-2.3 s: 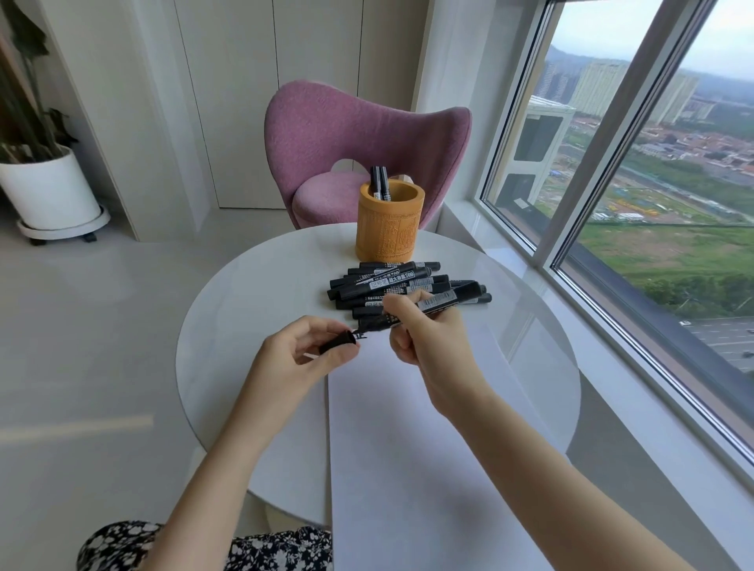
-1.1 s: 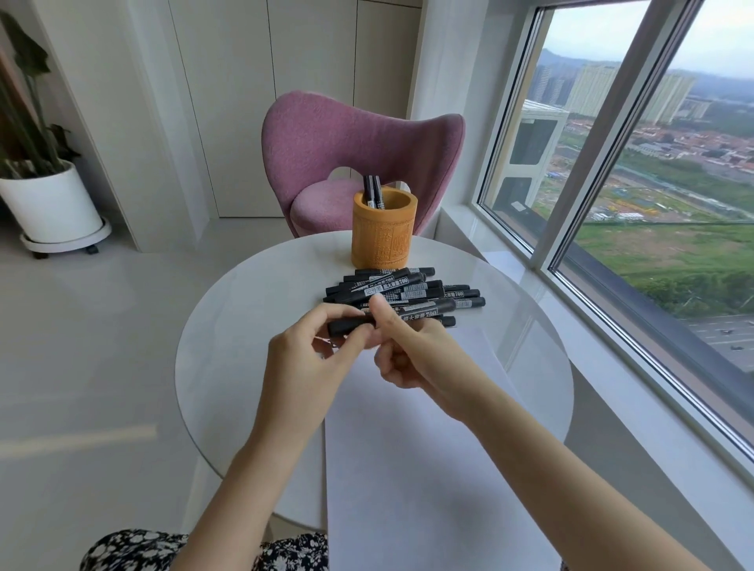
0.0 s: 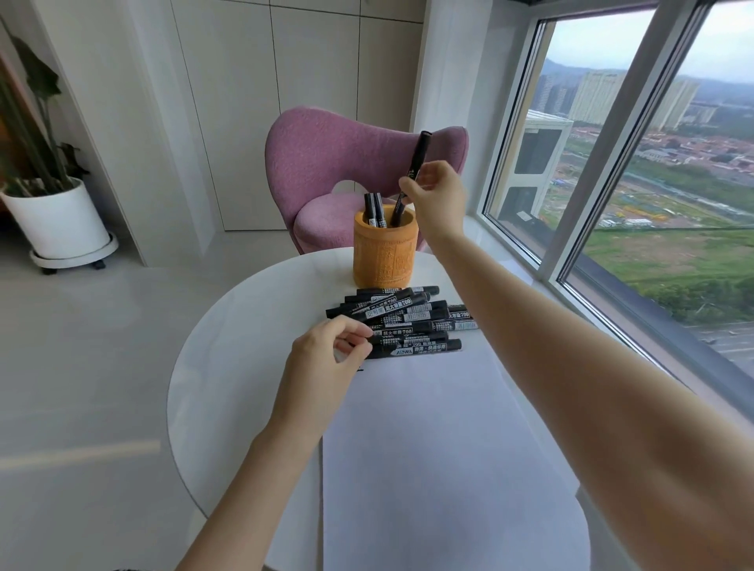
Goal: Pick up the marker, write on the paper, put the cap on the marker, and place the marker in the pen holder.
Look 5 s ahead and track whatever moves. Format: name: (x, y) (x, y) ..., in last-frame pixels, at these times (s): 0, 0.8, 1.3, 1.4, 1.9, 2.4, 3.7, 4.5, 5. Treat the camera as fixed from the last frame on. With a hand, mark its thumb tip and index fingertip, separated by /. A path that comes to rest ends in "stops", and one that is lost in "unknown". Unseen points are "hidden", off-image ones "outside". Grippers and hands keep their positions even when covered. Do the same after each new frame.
black marker: (410, 179) (393, 205) stops
black marker: (411, 348) (411, 348) (425, 353) (426, 352) (436, 344) (452, 367) (415, 345) (392, 351) (396, 350)
black marker cap: (423, 144) (393, 189) stops
black marker cap: hidden hidden hidden hidden (369, 343) (373, 367) (339, 402) stops
left hand: (366, 344)/(372, 338) (364, 354)/(370, 334) (372, 352)/(373, 338) (373, 352)/(373, 338) (369, 344)/(374, 333) (393, 360)/(392, 373) (360, 411)/(364, 396) stops
right hand: (404, 179)/(414, 172) (426, 282)/(419, 288) (442, 333)/(435, 335) (443, 337)/(435, 340) (433, 320)/(427, 346) (398, 335)/(412, 379) (389, 332)/(407, 360) stops

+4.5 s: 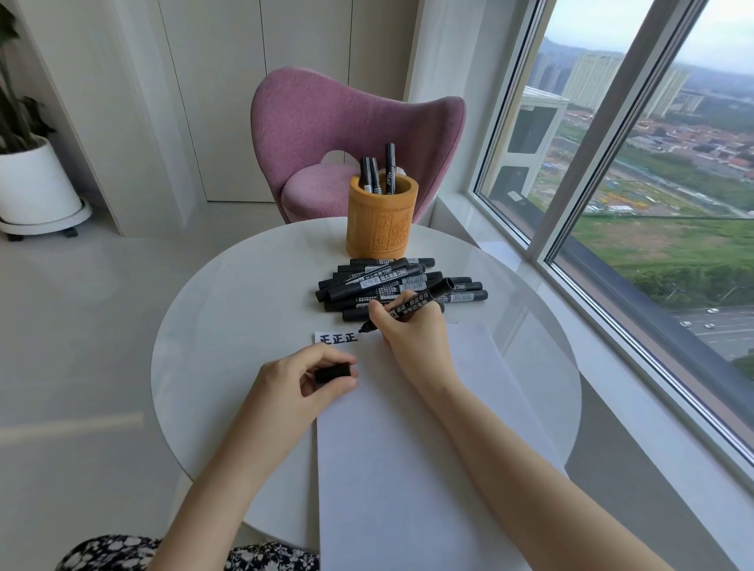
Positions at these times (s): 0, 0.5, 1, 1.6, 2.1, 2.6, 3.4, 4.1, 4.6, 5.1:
black marker: (408, 305) (410, 306) (410, 307) (413, 305) (409, 307) (412, 307) (415, 304) (454, 291) (436, 317) (419, 321)
black marker cap: (333, 372) (333, 373) (333, 373) (333, 374) (333, 373) (333, 374) (332, 373) (330, 358) (340, 346) (350, 348)
left hand: (354, 381)/(358, 365) (354, 382)/(358, 366) (355, 382)/(359, 366) (354, 381)/(358, 365) (354, 383)/(358, 367) (354, 383)/(358, 366) (355, 384)/(359, 367) (354, 366)/(359, 347) (365, 352)/(348, 339) (384, 352)/(363, 348)
right hand: (377, 301)/(396, 333) (382, 303)/(398, 331) (382, 310)/(404, 326) (385, 307)/(402, 328) (378, 306)/(393, 330) (381, 307)/(393, 330) (386, 309)/(404, 323) (410, 269)/(407, 295) (398, 305)/(428, 327) (377, 311)/(411, 337)

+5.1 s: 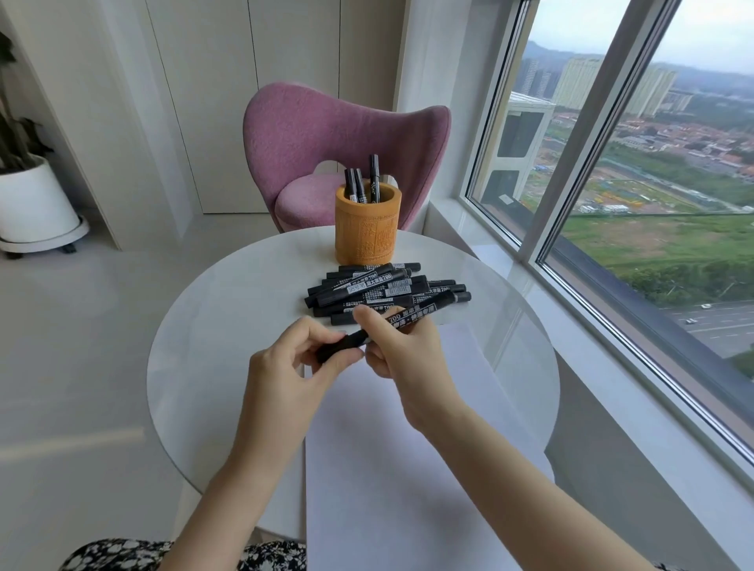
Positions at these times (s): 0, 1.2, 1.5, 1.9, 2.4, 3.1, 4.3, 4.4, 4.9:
black marker: (397, 321) (383, 144) (374, 183) hidden hidden hidden hidden hidden hidden
black marker cap: (332, 350) (390, 108) hidden hidden hidden hidden hidden hidden hidden
left hand: (364, 352)/(345, 349) (358, 213)/(359, 196) (356, 210)/(356, 193) (358, 210)/(359, 197) (358, 214)/(361, 197) (343, 231)/(349, 227) (361, 331)/(369, 317) (366, 330)/(374, 333) (370, 338)/(375, 345)
right hand: (359, 315)/(390, 337) (384, 142)/(404, 95) (373, 168)/(374, 154) (376, 172)/(387, 152) (364, 180)/(367, 155) (397, 203)/(388, 195) (366, 304)/(375, 335) (362, 309)/(368, 336) (359, 315)/(371, 338)

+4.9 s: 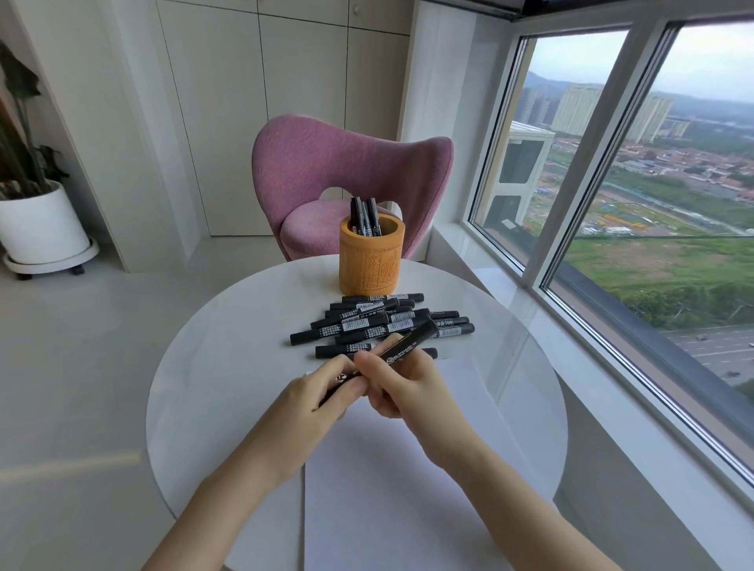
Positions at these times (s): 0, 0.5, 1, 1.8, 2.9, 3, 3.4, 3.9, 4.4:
black marker: (392, 353) (412, 346) stops
black marker cap: (338, 384) (325, 412) stops
left hand: (372, 378)/(377, 383) (350, 423)/(359, 406) stops
right hand: (361, 353)/(373, 377) (381, 340)/(381, 351) (381, 335)/(395, 365) (373, 336)/(387, 362) (383, 342)/(396, 361) (383, 340)/(399, 363) (382, 340)/(396, 359) (376, 341)/(391, 362) (377, 341)/(391, 363)

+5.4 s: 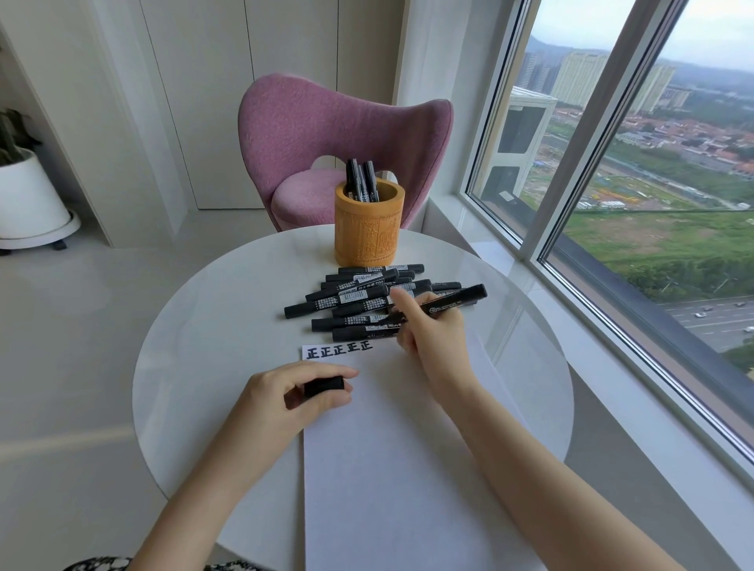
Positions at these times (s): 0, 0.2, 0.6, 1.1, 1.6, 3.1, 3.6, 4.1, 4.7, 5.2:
black marker: (432, 307) (438, 298) (419, 321) (393, 335) (365, 275) (366, 181) stops
black marker: (377, 332) (377, 332) (377, 332) (377, 332) (377, 332) (387, 320) (403, 297) (404, 301) (405, 306) (425, 306)
black marker cap: (324, 385) (314, 370) (327, 360) (331, 365) (317, 281) hidden hidden hidden hidden hidden
black marker cap: (344, 334) (344, 334) (344, 334) (344, 334) (344, 334) (344, 324) (351, 317) (355, 332) (349, 339) (358, 381)
left hand: (352, 399)/(362, 378) (351, 373)/(350, 343) (359, 367)/(336, 350) (371, 368)/(345, 366) (349, 267)/(347, 283) (357, 325)/(362, 315) (366, 317)/(371, 303) (382, 315)/(388, 336) (383, 321)/(388, 341) (383, 388)/(385, 369)
right hand: (393, 290)/(404, 321) (399, 282)/(410, 306) (385, 312)/(426, 329) (364, 331)/(394, 350) (371, 278)/(383, 263) (401, 181)/(395, 186) (378, 281)/(402, 302) (371, 297)/(385, 319) (372, 300)/(394, 321) (384, 289)/(400, 317)

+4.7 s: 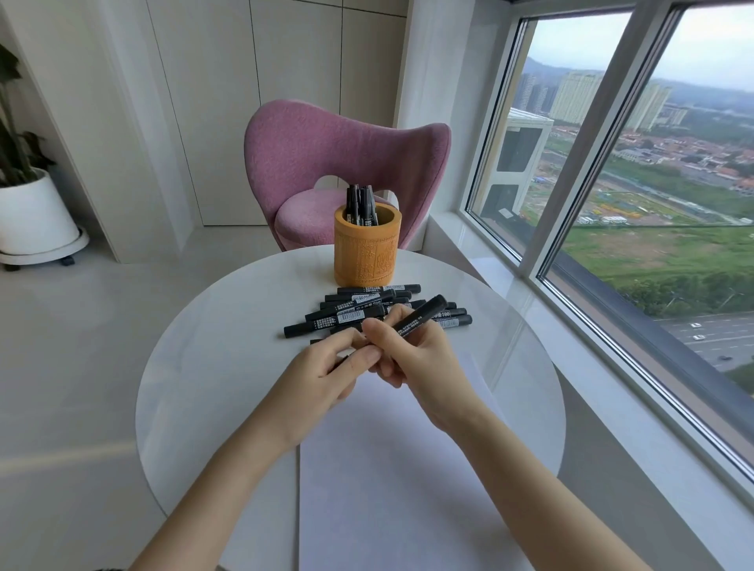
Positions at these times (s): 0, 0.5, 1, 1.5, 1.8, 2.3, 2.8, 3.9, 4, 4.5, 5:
black marker: (398, 328) (419, 327) (423, 334) (420, 335) (416, 336) (423, 336) (421, 336) (418, 338) (419, 338) (417, 337) (425, 336)
black marker cap: (344, 361) (353, 401) (354, 409) stops
left hand: (377, 344)/(382, 363) (377, 408)/(379, 390) (374, 418)/(382, 403) stops
right hand: (367, 322)/(388, 343) (380, 311)/(395, 338) (394, 327)/(406, 350) (390, 327)/(401, 351) (388, 328)/(401, 352) (397, 330)/(404, 352) (394, 333)/(411, 352) (391, 332)/(408, 355) (392, 335)/(408, 355) (390, 335)/(403, 353) (399, 337)/(417, 353)

